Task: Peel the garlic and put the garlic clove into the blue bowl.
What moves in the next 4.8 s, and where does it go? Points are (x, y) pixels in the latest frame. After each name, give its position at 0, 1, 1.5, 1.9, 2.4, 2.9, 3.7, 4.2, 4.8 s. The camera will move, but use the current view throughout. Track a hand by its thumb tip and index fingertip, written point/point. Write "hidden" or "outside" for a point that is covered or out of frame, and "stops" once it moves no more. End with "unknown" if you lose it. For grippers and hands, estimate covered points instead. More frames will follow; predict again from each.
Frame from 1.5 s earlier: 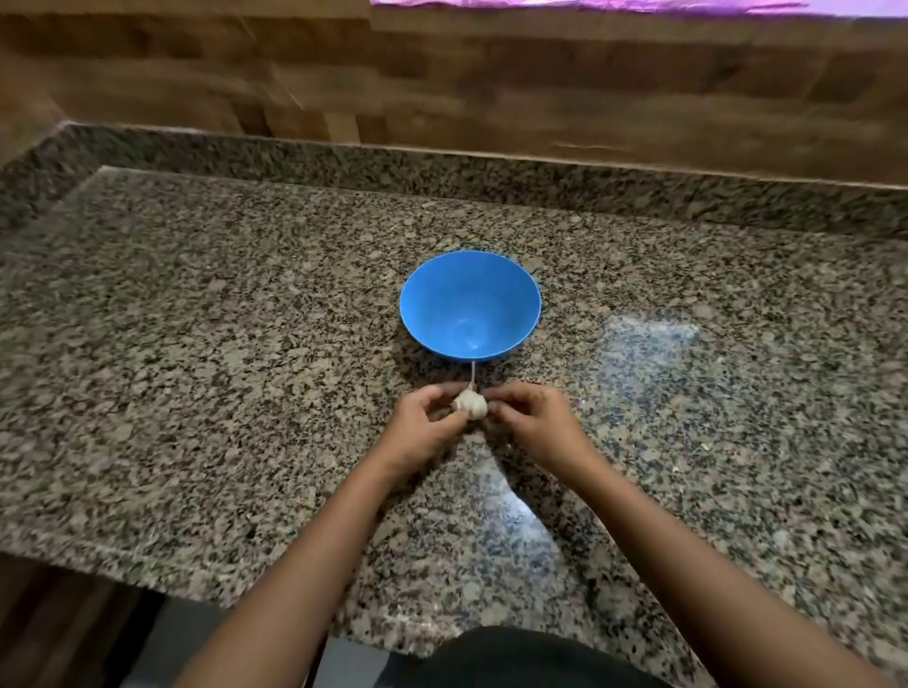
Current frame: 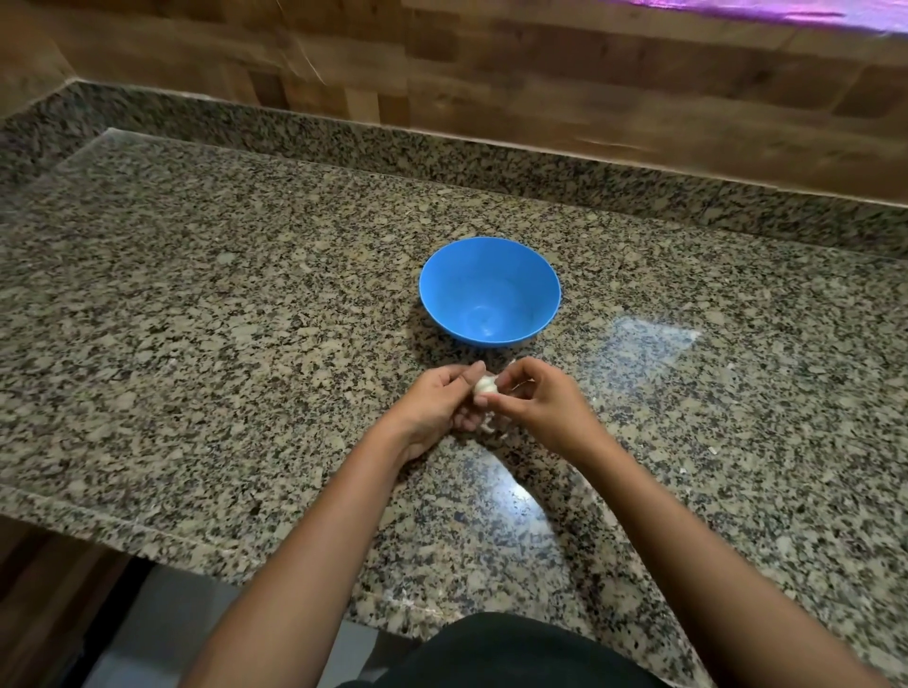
garlic clove: hidden hidden hidden hidden hidden (522, 387) (587, 464) hidden hidden
left hand: (487, 367)/(496, 387) (481, 361)/(485, 375) (494, 379)/(503, 376) (491, 375)/(501, 388) (495, 372)/(505, 386) (476, 366)/(464, 357) (559, 469)/(549, 413) stops
right hand: (479, 403)/(496, 389) (478, 390)/(475, 362) (487, 386)/(484, 374) (481, 394)/(482, 379) (498, 384)/(487, 372) (520, 390)/(510, 383) (586, 465)/(586, 454) (591, 447)/(584, 451) (623, 476)/(600, 480)

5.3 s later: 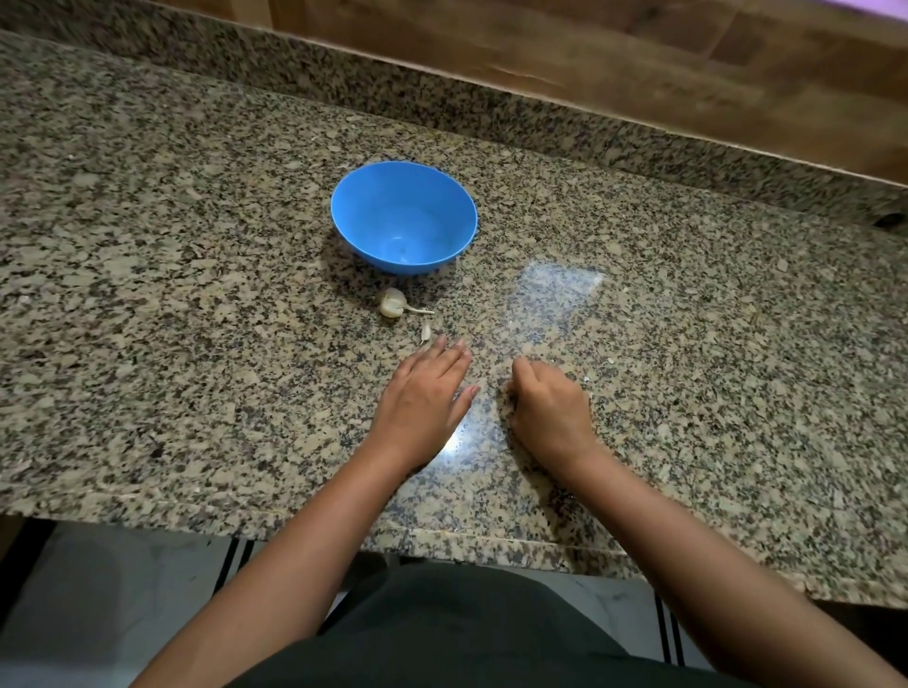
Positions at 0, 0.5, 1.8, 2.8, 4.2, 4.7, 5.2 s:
garlic clove: hidden (509, 375) (505, 380) (509, 370) (498, 359) (522, 350) (512, 359)
left hand: (476, 380)/(470, 337) (475, 380)/(470, 336) (476, 379)/(472, 338) (484, 370)/(485, 344) (488, 343)/(494, 353) (488, 365)/(490, 369) (505, 357)/(507, 353)
right hand: (530, 397)/(519, 392) (503, 374)/(508, 371) (507, 385)/(510, 374) (507, 370)/(505, 379) (497, 364)/(488, 353) (524, 355)/(512, 345) (509, 362)/(502, 353)

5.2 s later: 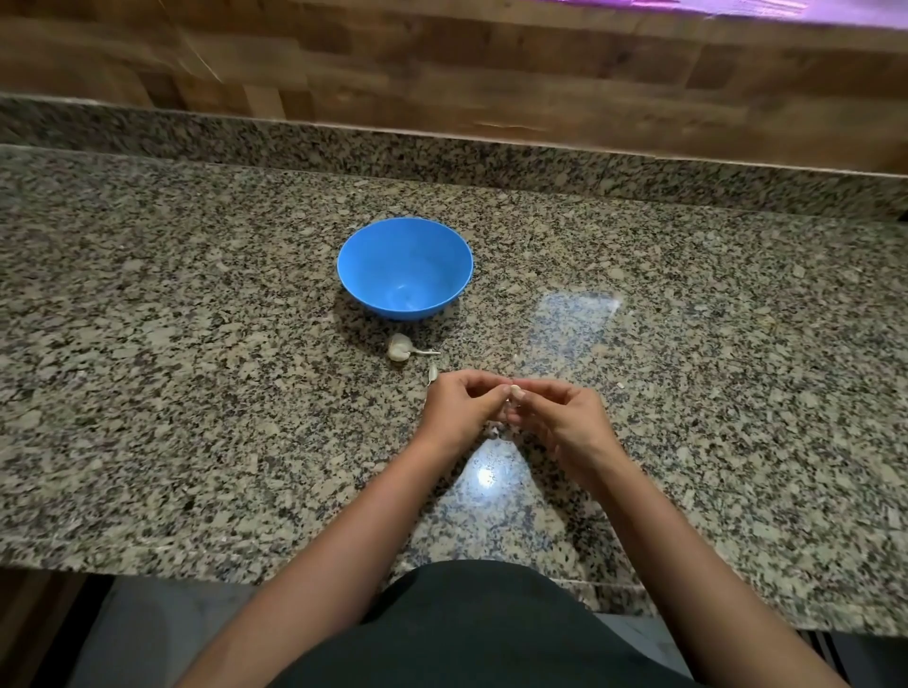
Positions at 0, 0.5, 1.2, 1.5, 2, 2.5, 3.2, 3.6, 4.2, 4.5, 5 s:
left hand: (509, 391)/(511, 387) (505, 390)/(502, 388) (508, 394)/(505, 396) (495, 398)/(501, 397) (503, 398)/(507, 397) (502, 389)/(502, 394) (512, 380)/(507, 398) (499, 372)/(501, 391) (505, 397)/(506, 407) (504, 385)/(505, 402) (503, 395)/(506, 390)

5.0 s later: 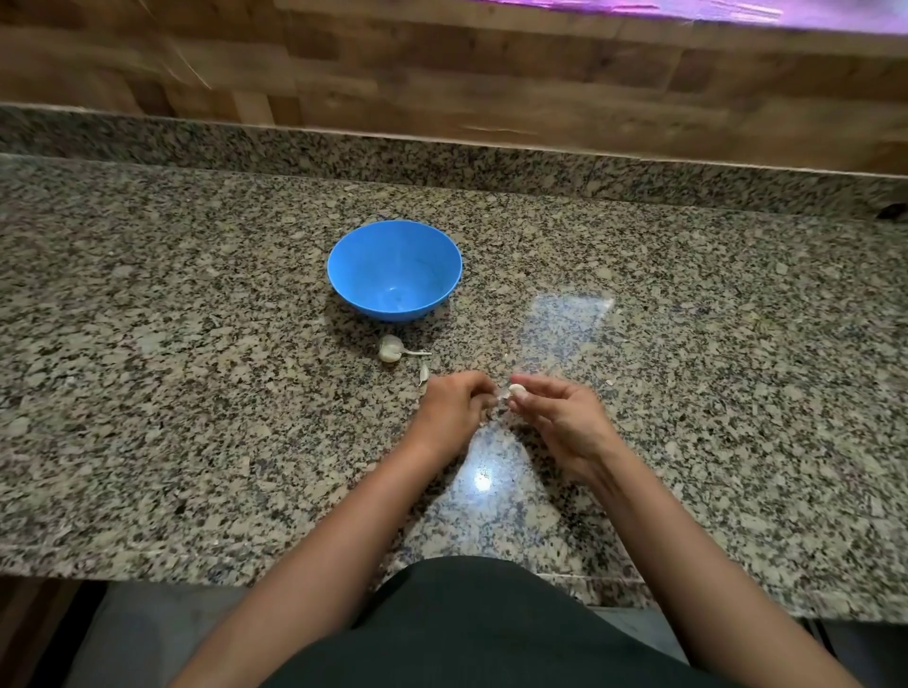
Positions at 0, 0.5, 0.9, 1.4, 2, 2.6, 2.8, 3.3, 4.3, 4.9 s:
garlic clove: (516, 390) (515, 389) (509, 386) (502, 386) (525, 376) (511, 374) (510, 373) (508, 371) (506, 383) (515, 371)
left hand: (493, 393)/(497, 388) (512, 388)/(515, 377) (502, 387)/(509, 377) (497, 384)/(496, 387) (482, 394)/(487, 395) (512, 378)/(512, 370) (511, 375)/(508, 373) (506, 372)/(505, 372) (508, 371)/(507, 381) (518, 359)/(512, 381)
right hand: (515, 399)/(508, 379) (514, 390)/(509, 390) (514, 393)/(509, 384) (511, 387)/(505, 383) (526, 382)/(521, 373) (515, 384)/(508, 370) (512, 384)/(503, 370) (510, 382)/(500, 370) (505, 383)/(508, 377) (513, 376)/(506, 396)

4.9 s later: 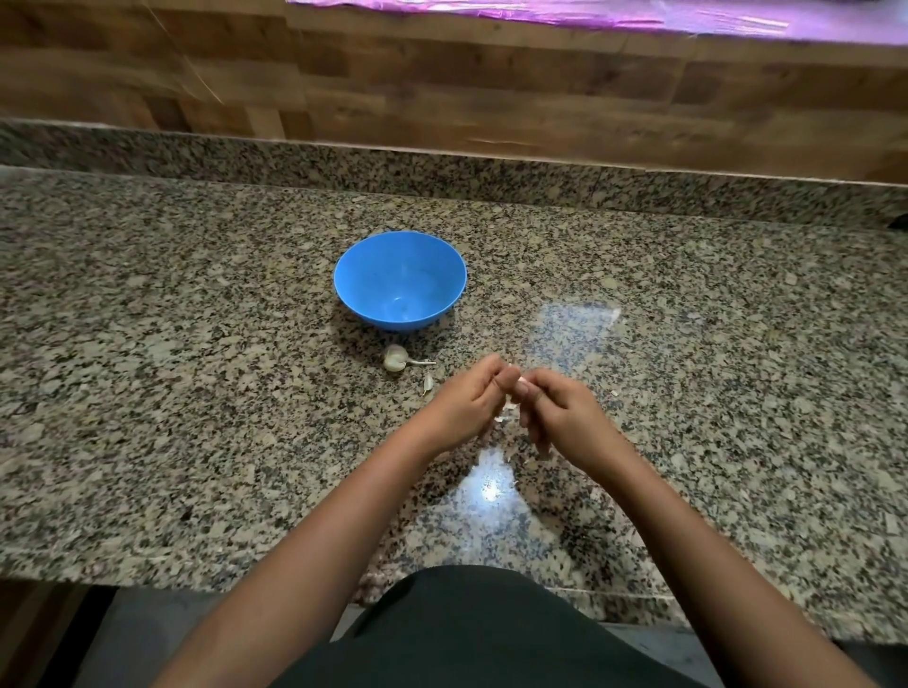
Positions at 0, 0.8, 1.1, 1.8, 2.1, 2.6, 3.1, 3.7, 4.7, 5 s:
left hand: (521, 370)/(515, 391) (510, 366)/(521, 389) (510, 369)/(524, 392) (503, 369)/(516, 396) (510, 373)/(512, 392) (509, 384)/(512, 396) (507, 386)/(505, 381) (506, 383)/(510, 379) (499, 397)/(508, 382) (517, 390)/(513, 374)
right hand: (516, 386)/(509, 406) (509, 386)/(506, 407) (510, 391)/(503, 408) (513, 386)/(512, 404) (510, 386)/(505, 411) (510, 392)/(509, 417) (504, 395)/(506, 395) (514, 393)/(514, 388) stops

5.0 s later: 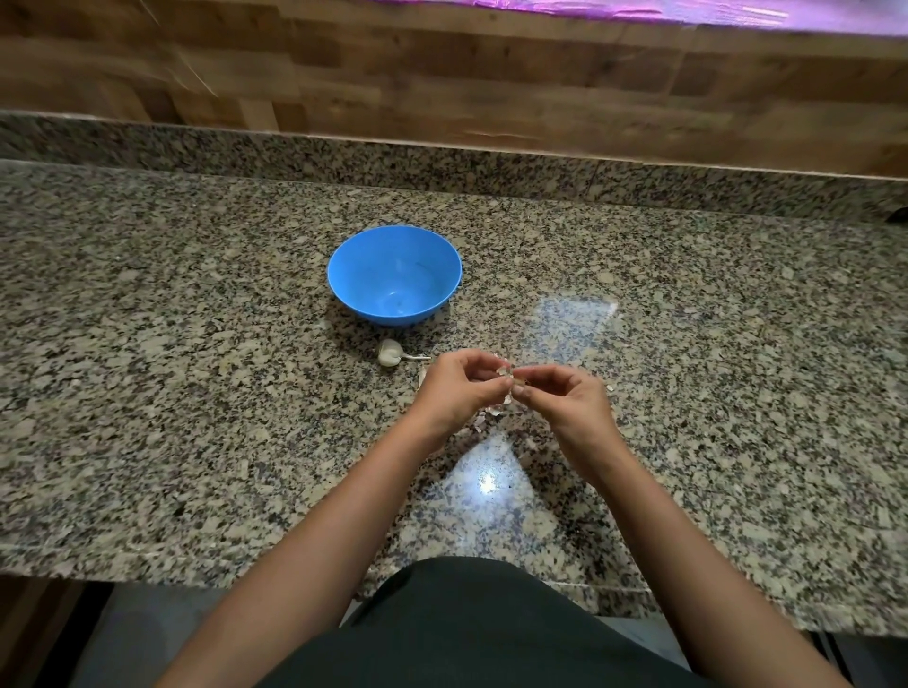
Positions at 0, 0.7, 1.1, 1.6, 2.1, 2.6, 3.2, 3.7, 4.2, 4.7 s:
right hand: (512, 392)/(511, 378) (510, 384)/(523, 357) (509, 384)/(520, 357) (522, 381)/(521, 364) (521, 384)/(521, 371) (521, 386)/(517, 368) (521, 388)/(512, 376) (516, 401)/(516, 385) (517, 394)/(514, 379) (519, 385)/(517, 371)

